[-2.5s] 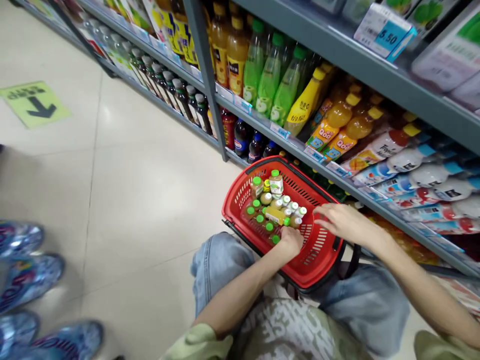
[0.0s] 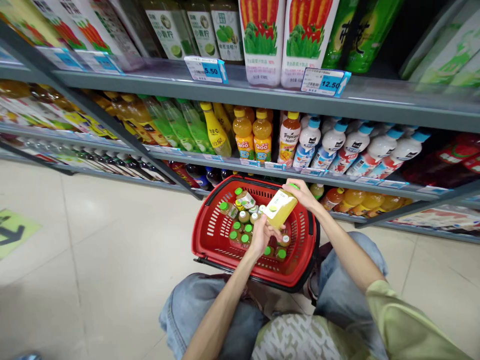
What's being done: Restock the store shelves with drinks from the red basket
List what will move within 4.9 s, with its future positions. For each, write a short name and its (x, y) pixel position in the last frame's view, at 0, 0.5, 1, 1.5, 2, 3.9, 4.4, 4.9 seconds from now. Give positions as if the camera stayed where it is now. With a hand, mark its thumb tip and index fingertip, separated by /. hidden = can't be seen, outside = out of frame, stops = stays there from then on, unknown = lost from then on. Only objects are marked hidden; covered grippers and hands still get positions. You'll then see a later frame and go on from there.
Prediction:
green-capped lime juice bottle: (281, 207) (279, 204) (278, 209) (251, 197) (173, 99) (189, 31) (195, 31) (195, 31)
left hand: (265, 213)/(278, 215) (280, 221)/(271, 211) (261, 223)/(269, 213) (267, 248)/(265, 234) (265, 244)/(266, 231) (270, 242)/(269, 224) (234, 230)/(239, 227) (216, 224)/(215, 220)
right hand: (281, 186)/(290, 193) (281, 184)/(285, 189) (280, 194)/(281, 194) (248, 191)/(251, 179) (136, 51)/(154, 28) (194, 42)/(172, 7) (155, 123)/(162, 121) (253, 206)/(256, 198)

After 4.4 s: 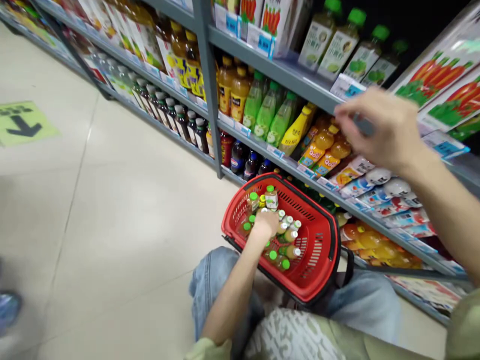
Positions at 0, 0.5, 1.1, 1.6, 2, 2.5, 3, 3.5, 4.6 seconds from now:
green-capped juice bottle with green fruit label: (271, 198) (271, 198) (273, 198) (310, 209) (320, 206) (318, 203) (308, 203) (312, 202) (310, 215)
left hand: (274, 222)/(275, 221) (259, 209)/(254, 204) (258, 208)/(254, 203) (304, 220)/(304, 191) (322, 229)/(324, 194) (314, 224)/(316, 189) (308, 221)/(304, 186) (313, 221)/(309, 187) (326, 206)/(314, 197)
right hand: (342, 118)/(326, 114) (283, 207)/(286, 200) (269, 204)/(277, 201) (312, 212)/(308, 207) (333, 205)/(314, 202) (331, 206)/(316, 201) (309, 219)/(323, 208) (320, 215)/(320, 204) (326, 214)/(314, 205)

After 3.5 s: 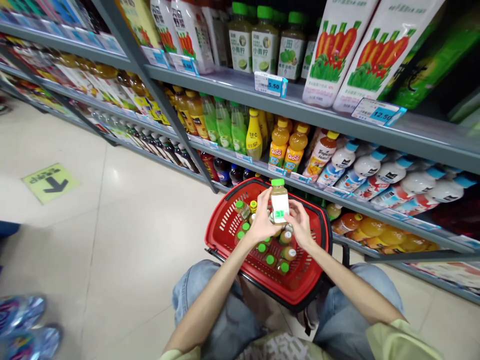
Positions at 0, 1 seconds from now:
green-capped juice bottle with green fruit label: (280, 202) (275, 219)
left hand: (284, 221)/(271, 188) (277, 205)/(271, 198)

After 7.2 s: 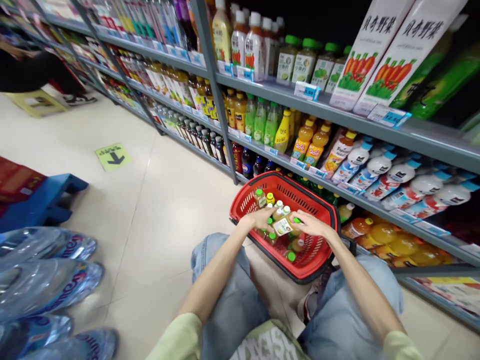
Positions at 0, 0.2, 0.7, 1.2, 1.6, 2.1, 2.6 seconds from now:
green-capped lime juice bottle: (284, 226) (289, 216) (307, 213) (308, 208) stops
right hand: (293, 223)/(292, 223) (300, 214)/(298, 212) (314, 200)/(311, 195) (319, 194)/(318, 192) (320, 194)/(319, 199) (318, 195)/(320, 200) (318, 193)/(318, 193)

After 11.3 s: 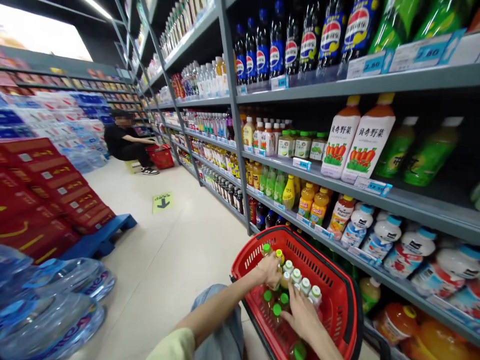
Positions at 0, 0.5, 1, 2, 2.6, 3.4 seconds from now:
green-capped lime juice bottle: (274, 279) (285, 273) (285, 266) (287, 262) (280, 196) (292, 138)
left hand: (279, 276)/(280, 263) (294, 261)/(286, 256) (294, 259)/(291, 249) (297, 255)/(294, 244) (285, 183)/(287, 177) (297, 126)/(298, 120)
right hand: (286, 312)/(287, 284) (283, 289)/(285, 274) (286, 290)/(292, 270) (288, 288)/(295, 268) (278, 298)/(280, 288) (272, 298)/(275, 293)

